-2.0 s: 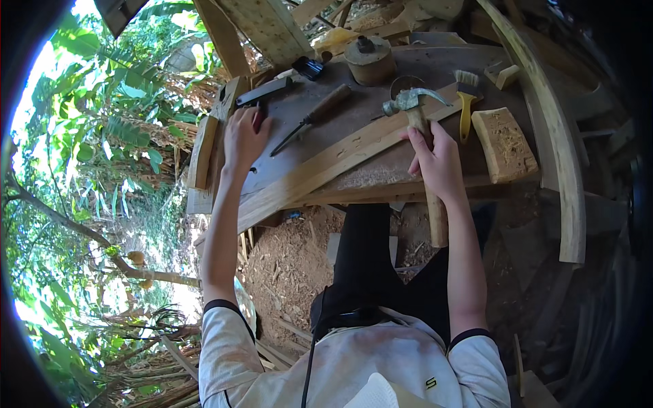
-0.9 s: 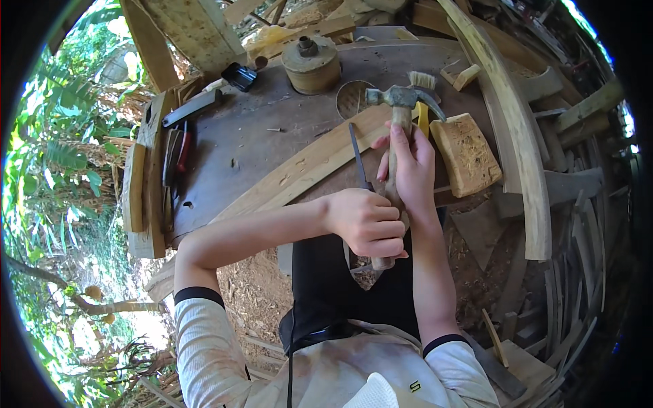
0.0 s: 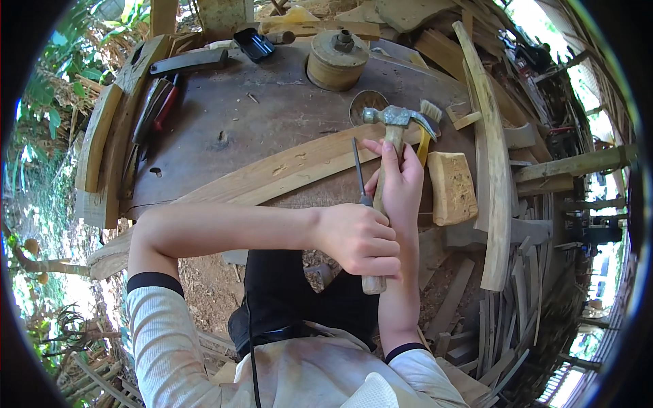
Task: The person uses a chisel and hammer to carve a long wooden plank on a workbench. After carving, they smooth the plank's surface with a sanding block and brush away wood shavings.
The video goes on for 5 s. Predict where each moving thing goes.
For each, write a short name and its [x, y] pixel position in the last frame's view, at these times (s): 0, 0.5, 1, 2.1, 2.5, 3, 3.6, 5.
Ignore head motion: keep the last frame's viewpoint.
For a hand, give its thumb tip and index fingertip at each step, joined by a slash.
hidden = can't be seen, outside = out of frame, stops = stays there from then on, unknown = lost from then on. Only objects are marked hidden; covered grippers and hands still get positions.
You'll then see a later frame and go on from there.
claw hammer with wooden handle: [392, 153] [388, 148] [379, 136] [401, 130] [414, 120] [443, 170] [406, 212] [411, 265]
chisel with wooden handle: [366, 209] [361, 205] [353, 189] [350, 187] [354, 188] [352, 177] [346, 173] [344, 168]
oval metal mesh piece: [368, 108] [368, 108] [368, 108] [368, 108] [381, 84] [417, 119] [436, 130] [436, 130]
left hand: [388, 284]/[377, 259] [383, 272]/[369, 240] [378, 254]/[362, 224] [375, 255]/[362, 225] [375, 255]/[362, 224] [376, 242]/[359, 209] [374, 225]/[356, 203] [364, 217]/[362, 206]
right hand: [392, 140]/[381, 148] [386, 134]/[376, 143] [375, 117]/[368, 130] [380, 90]/[376, 91] [404, 82]/[399, 77] [435, 141]/[434, 139] [409, 188]/[398, 176] [424, 260]/[405, 236]

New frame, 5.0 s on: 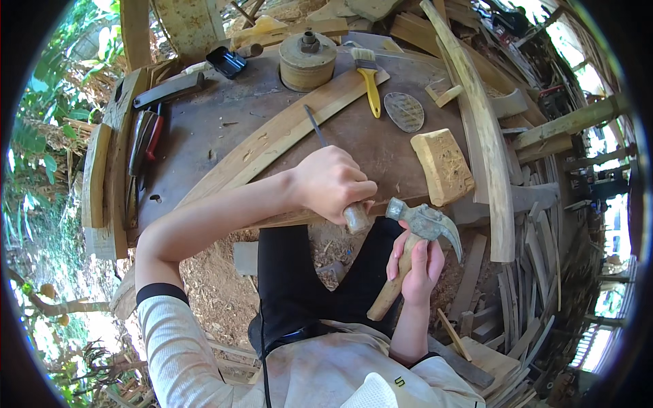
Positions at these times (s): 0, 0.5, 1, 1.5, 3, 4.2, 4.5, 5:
claw hammer with wooden handle: [412, 249] [412, 254] [418, 262] [409, 264] [390, 283] [393, 287] [395, 291] [389, 287]
chisel with wooden handle: [333, 164] [345, 164] [348, 165] [342, 164] [335, 170] [339, 169] stops
left hand: [359, 209]/[355, 198] [375, 207]/[364, 193] [371, 205]/[365, 189] [367, 208]/[362, 192] [364, 215]/[356, 199] [364, 214]/[358, 198] stops
right hand: [423, 242]/[402, 221] [422, 243]/[402, 225] [428, 270]/[408, 243] [404, 294]/[392, 282] [377, 293]/[382, 281] [373, 284]/[377, 275] [380, 280]/[376, 281] [365, 277]/[368, 272]

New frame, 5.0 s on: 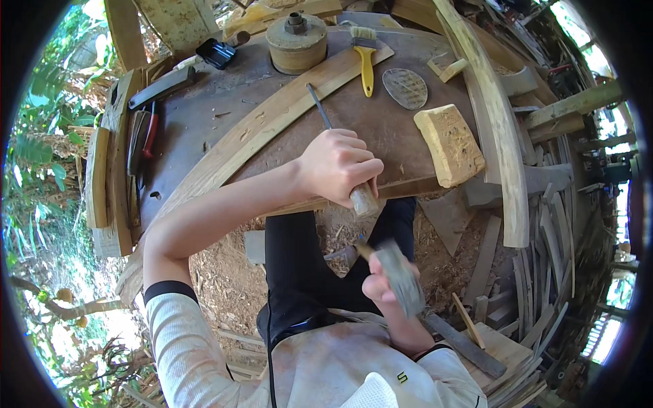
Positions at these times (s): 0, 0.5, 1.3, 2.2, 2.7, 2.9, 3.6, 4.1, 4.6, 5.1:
claw hammer with wooden handle: [395, 274] [401, 264] [397, 265] [401, 275] [398, 268] [387, 263] [391, 282] [391, 281] [391, 276] [375, 258]
left hand: [365, 194]/[358, 178] [363, 197]/[354, 178] [356, 200]/[352, 182] [353, 195]/[350, 176] [352, 197]/[343, 175] [345, 195]/[338, 171] [347, 191]/[341, 168] [346, 195]/[340, 170] stops
right hand: [369, 265]/[372, 259] [382, 258]/[379, 259] [378, 265]/[377, 262] [377, 277]/[380, 271] [362, 269]/[378, 256] [357, 269]/[376, 250] [353, 264]/[368, 261] [357, 265]/[374, 257] [360, 260]/[368, 249] [355, 263]/[368, 257]

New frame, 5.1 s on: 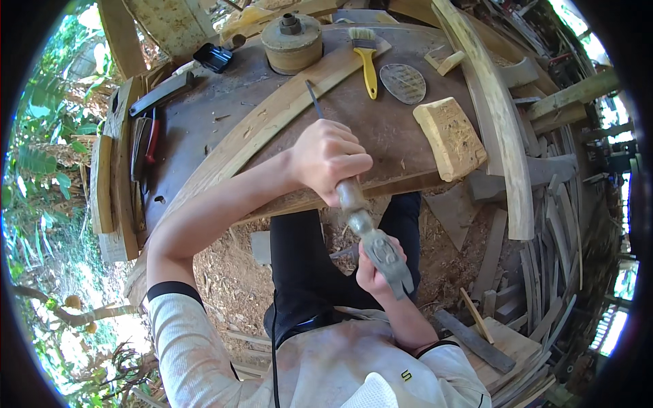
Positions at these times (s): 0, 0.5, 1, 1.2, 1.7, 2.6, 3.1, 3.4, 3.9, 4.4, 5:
claw hammer with wooden handle: [382, 255] [390, 262] [390, 272] [389, 272] [392, 261] [380, 248] [376, 243] [378, 243] [365, 247] stops
chisel with wooden handle: [331, 145] [337, 144] [339, 144] [337, 145] [338, 146] [310, 150] [313, 158] [299, 153] [279, 159] [272, 155] [276, 151]
left hand: [351, 196]/[347, 169] [349, 200]/[350, 169] [352, 196]/[352, 170] [350, 194]/[352, 170] [351, 193]/[352, 172] [350, 202]/[323, 174] [348, 214]/[332, 181] [336, 208]/[319, 177] [306, 181]/[291, 191] [293, 180]/[280, 187] [293, 175]/[281, 181]
right hand: [362, 260]/[374, 254] [366, 260]/[371, 256] [358, 263]/[374, 248] [367, 255]/[369, 248] [364, 256]/[366, 252] [355, 252]/[356, 245] [357, 247]/[357, 240] [355, 248]/[356, 239] [342, 251]/[342, 245] stops

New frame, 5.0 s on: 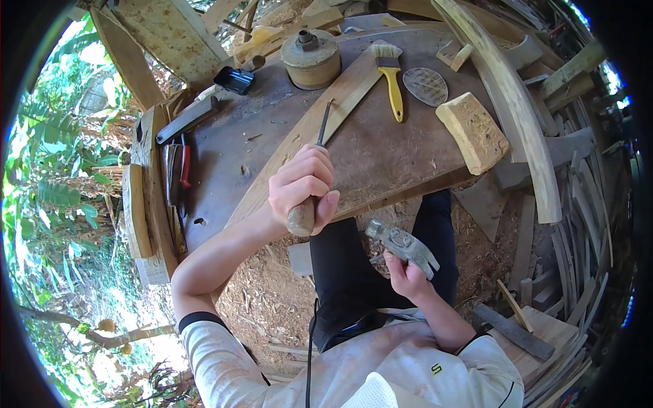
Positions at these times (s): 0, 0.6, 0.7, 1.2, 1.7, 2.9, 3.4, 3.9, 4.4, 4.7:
claw hammer with wooden handle: [403, 248] [362, 307] [345, 307] [313, 314] [295, 328] [314, 267] [315, 283] [307, 295] [309, 287] [309, 279]
chisel with wooden handle: [314, 166] [311, 166] [312, 166] [299, 161] [292, 159] [304, 144] [311, 163] [306, 155] [310, 152] [312, 161]
left hand: [333, 187]/[323, 194] [330, 180]/[320, 190] [331, 180]/[320, 189] [315, 177]/[305, 179] [307, 174]/[295, 174] [322, 164]/[312, 166] [325, 184]/[314, 187] [320, 171]/[306, 172] [325, 169]/[312, 172] [328, 179]/[316, 184]
right hand: [382, 255]/[383, 249] [355, 314]/[347, 280] [343, 321]/[330, 287] [300, 340]/[293, 304] [283, 342]/[279, 314] [303, 295]/[298, 256] [302, 308]/[301, 261] [291, 307]/[293, 261] [293, 307]/[293, 263] [292, 303]/[294, 258]

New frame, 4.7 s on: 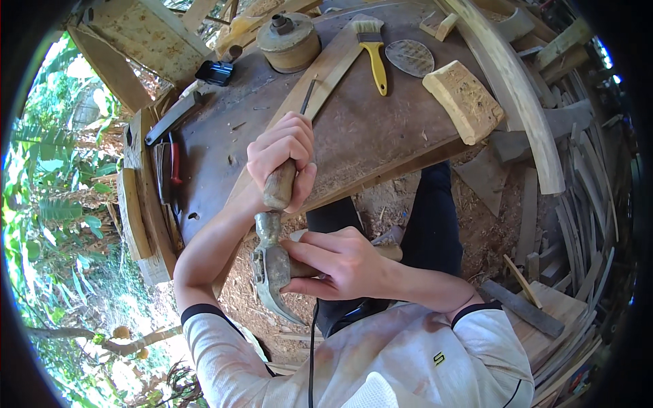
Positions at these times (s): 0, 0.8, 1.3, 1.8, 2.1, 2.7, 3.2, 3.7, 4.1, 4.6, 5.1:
claw hammer with wooden handle: [301, 264] [300, 254] [308, 253] [318, 258] [328, 267] [328, 272] [324, 277] [325, 277] [323, 298] [300, 296] [350, 218]
chisel with wooden handle: [293, 142] [291, 133] [301, 131] [305, 125] [312, 125] [311, 129] [308, 127] [307, 128] [303, 125] [298, 115] [279, 52]
left hand: [311, 160]/[299, 165] [309, 145]/[297, 150] [319, 146]/[307, 151] [323, 141]/[312, 145] [327, 141]/[319, 145] [331, 148]/[321, 153] [323, 143]/[314, 149] [322, 144]/[312, 150] [318, 140]/[307, 146] [312, 122]/[300, 130] [316, 41]/[308, 61]
right hand: [285, 290]/[283, 243] [288, 289]/[285, 238] [300, 284]/[292, 241] [308, 284]/[304, 233] [316, 285]/[311, 239] [322, 292]/[314, 248] [316, 304]/[308, 250] [316, 307]/[308, 253] [316, 327]/[305, 273] [292, 334]/[279, 262] [339, 243]/[351, 173]

